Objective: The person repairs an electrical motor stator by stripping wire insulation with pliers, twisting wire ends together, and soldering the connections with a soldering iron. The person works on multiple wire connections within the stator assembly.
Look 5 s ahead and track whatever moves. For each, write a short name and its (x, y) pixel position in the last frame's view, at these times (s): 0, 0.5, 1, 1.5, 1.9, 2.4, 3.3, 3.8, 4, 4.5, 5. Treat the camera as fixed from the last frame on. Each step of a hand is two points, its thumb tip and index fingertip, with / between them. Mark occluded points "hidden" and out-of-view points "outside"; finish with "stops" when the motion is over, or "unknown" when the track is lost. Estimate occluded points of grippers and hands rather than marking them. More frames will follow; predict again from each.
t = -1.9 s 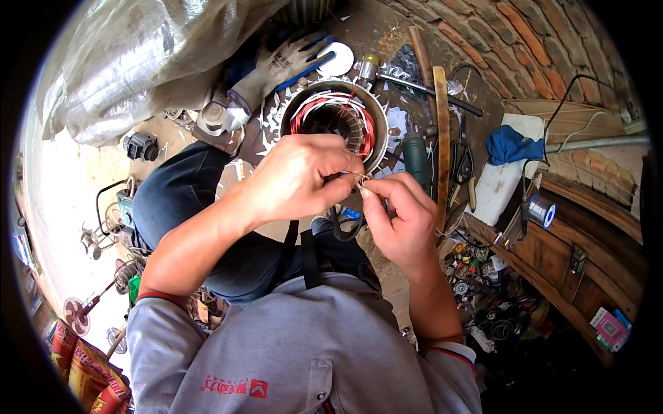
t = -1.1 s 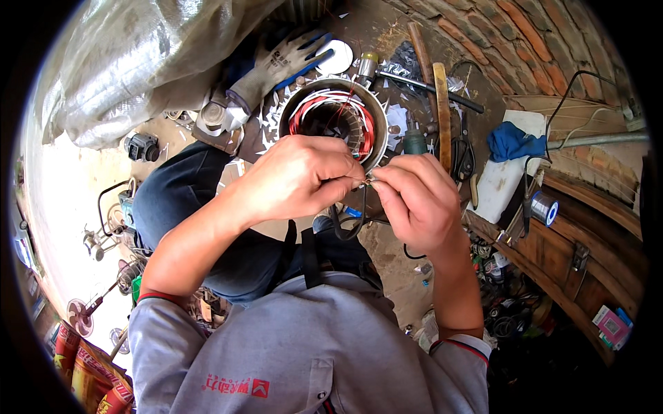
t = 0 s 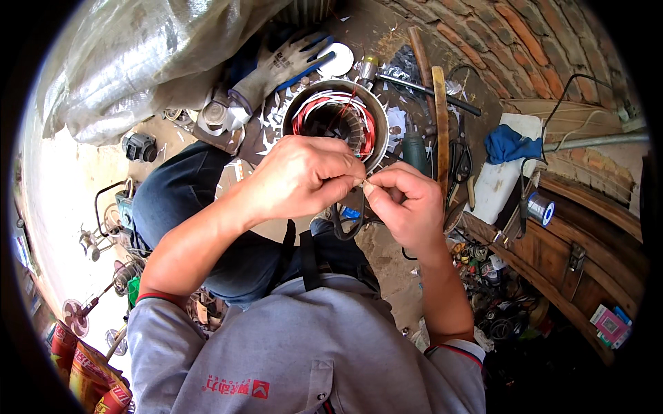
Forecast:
wire stripping pliers: (464, 188) (464, 188) (464, 188) (464, 188) (464, 188) (464, 188) (457, 186) (468, 207) (450, 214) (414, 188) (408, 190)
bunch of lead wires: (364, 182) (362, 181) (365, 182) (365, 180) (363, 177) (366, 179) (343, 181) (360, 179) (365, 176) (362, 170) (360, 171)
right hand: (371, 187)/(371, 183) (373, 189)/(375, 176) (373, 182)/(379, 175) (372, 182)/(365, 193) (370, 182)/(375, 172) (373, 184)/(383, 175) (443, 187)/(471, 175) (456, 217)/(474, 204) (445, 227)/(470, 189) (426, 211)/(435, 161) (419, 223)/(430, 163)

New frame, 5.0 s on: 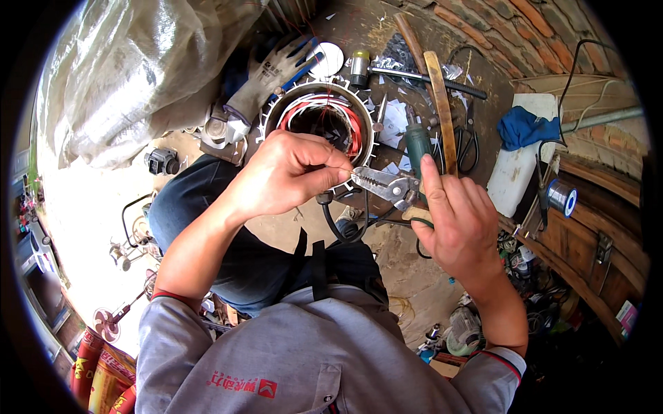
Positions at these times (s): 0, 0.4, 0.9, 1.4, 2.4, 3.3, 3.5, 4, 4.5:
wire stripping pliers: (400, 190) (399, 207) (413, 198) (388, 200) (405, 221) (397, 202) (394, 199) stops
bunch of lead wires: (351, 174) (349, 180) (349, 164) (347, 167) (339, 157) (345, 177) stops
left hand: (341, 176)/(346, 171) (338, 179)/(343, 174) (341, 167)/(342, 168) (339, 170)/(337, 168) (333, 170)/(335, 156) (337, 181)/(341, 173) stops
right hand: (424, 223)/(426, 158) (413, 238)/(412, 209) (415, 232)/(421, 176) (394, 232)/(405, 179) (402, 255)/(412, 203) (414, 227)/(420, 168) (413, 225)/(416, 166) (418, 226)/(413, 164) (419, 225)/(418, 161)

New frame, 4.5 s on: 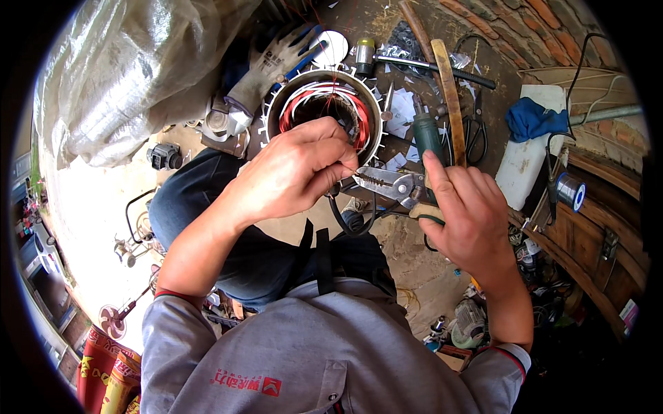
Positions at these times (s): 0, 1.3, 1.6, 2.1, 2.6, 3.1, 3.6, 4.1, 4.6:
wire stripping pliers: (404, 187) (409, 197) (400, 199) (393, 197) (392, 200) stops
bunch of lead wires: (353, 172) (354, 170) (354, 166) (350, 165) (351, 165) (340, 166) (348, 159) (351, 168) (352, 171)
left hand: (345, 171)/(346, 165) (343, 167)/(342, 164) (343, 165)/(340, 161) (341, 168)/(340, 161) (341, 168)/(341, 162) (343, 177)/(333, 159) (344, 165)/(344, 157) (342, 174)/(347, 166) (338, 173)/(346, 166)
right hand: (428, 218)/(427, 152) (420, 229)/(421, 172) (405, 229)/(414, 176) (399, 228)/(405, 180) (396, 232)/(399, 187) (394, 238)/(406, 191) (401, 235)/(410, 182) (399, 232)/(408, 177) (402, 234)/(409, 183)

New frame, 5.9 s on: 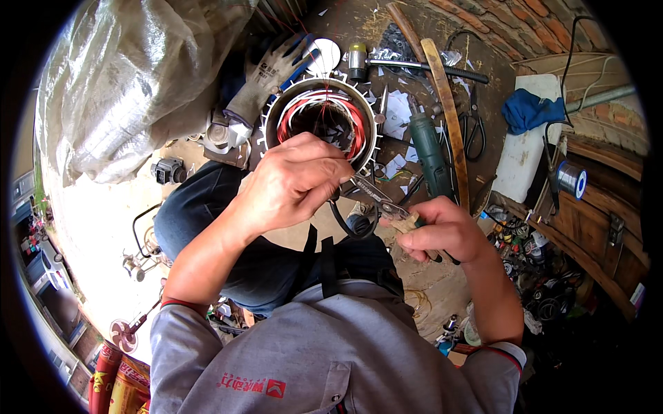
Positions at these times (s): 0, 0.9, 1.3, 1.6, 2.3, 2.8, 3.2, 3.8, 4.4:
motor stator with red windings: (320, 125) (320, 125) (320, 125) (320, 125) (320, 125) (320, 125) (320, 131) (325, 134) (325, 138)
wire stripping pliers: (394, 212) (400, 186) (400, 183) (400, 184) (478, 161) (476, 146) (480, 160) stops
bunch of lead wires: (351, 176) (351, 168) (350, 165) (350, 166) (338, 157) (319, 144) (331, 153) (328, 175) (343, 180)
left hand: (338, 179)/(346, 172) (339, 172)/(345, 165) (340, 170)/(344, 165) (340, 171)/(344, 166) (331, 167)/(328, 126) (320, 167)/(313, 126) (318, 207)/(314, 131) (304, 210)/(310, 173) (324, 218)/(334, 175)
right hand: (405, 242)/(385, 233) (417, 214)/(423, 152) (419, 212)/(422, 149) (420, 215)/(421, 151) (468, 157)/(487, 147) (458, 146)/(472, 132) (368, 207)/(387, 155) (343, 188)/(340, 173) (352, 210)/(341, 183)

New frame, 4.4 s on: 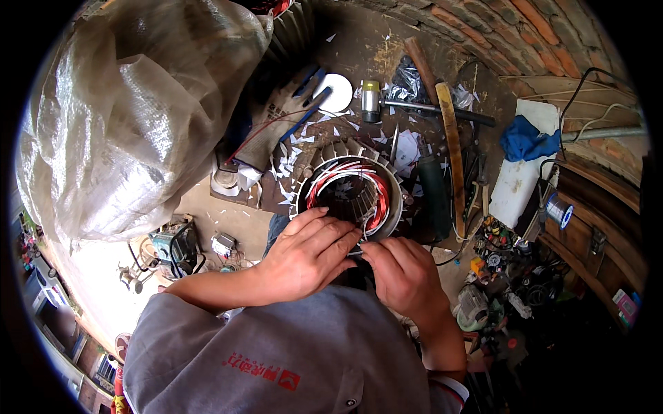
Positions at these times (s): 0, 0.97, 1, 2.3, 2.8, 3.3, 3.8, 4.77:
bunch of lead wires: (365, 234) (367, 245) (367, 245) (368, 247) (368, 247) (368, 244) (370, 243) (391, 229)
left hand: (348, 266)/(357, 232) (317, 278)/(300, 251) (318, 280)/(302, 255) (294, 261)/(322, 222) (292, 261)/(326, 211) (301, 268)/(340, 208) (313, 264)/(350, 208) (291, 197)/(292, 143)
right hand: (373, 260)/(365, 240) (378, 270)/(395, 236) (379, 270)/(397, 236) (386, 274)/(400, 262) (386, 271)/(398, 261) (383, 267)/(394, 259) (385, 268)/(396, 260) (353, 225)/(391, 180)

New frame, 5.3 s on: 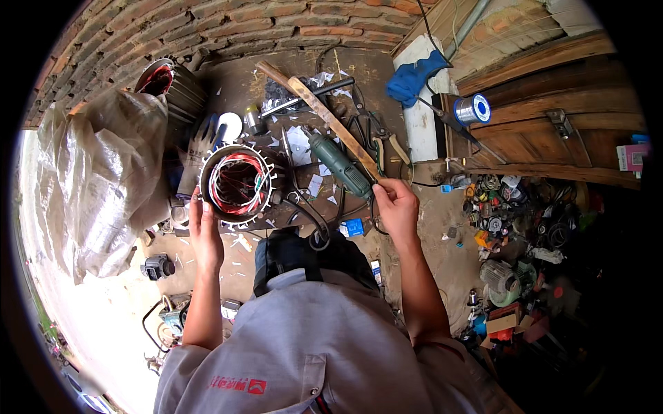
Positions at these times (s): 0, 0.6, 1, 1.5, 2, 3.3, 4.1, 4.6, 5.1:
thin white insulating sleeve: (379, 182) (401, 196) (400, 192) (285, 269) (287, 271) (291, 258) (280, 216) (337, 140) (315, 130)
thin white insulating sleeve: hidden hidden hidden hidden hidden (354, 138) (326, 184) (358, 108) hidden
flat bamboo strip: (337, 126) (337, 126) (337, 126) (337, 126) (337, 126) (336, 123) (323, 133) stops
left hand: (201, 205)/(199, 185) (207, 237)/(198, 224) (220, 213)/(223, 195) (247, 264)/(244, 254) (262, 272)/(258, 265) (275, 269)/(271, 262) (258, 233)/(258, 218) (230, 219)/(234, 190) (232, 219)/(240, 192)
right hand: (368, 191)/(374, 183) (402, 202)/(408, 200) (439, 255)/(448, 252) (323, 282)/(323, 265) (351, 181)/(367, 165) (346, 141)/(350, 143) (313, 204)/(317, 199) (354, 124)/(353, 127) (338, 156)/(341, 150)

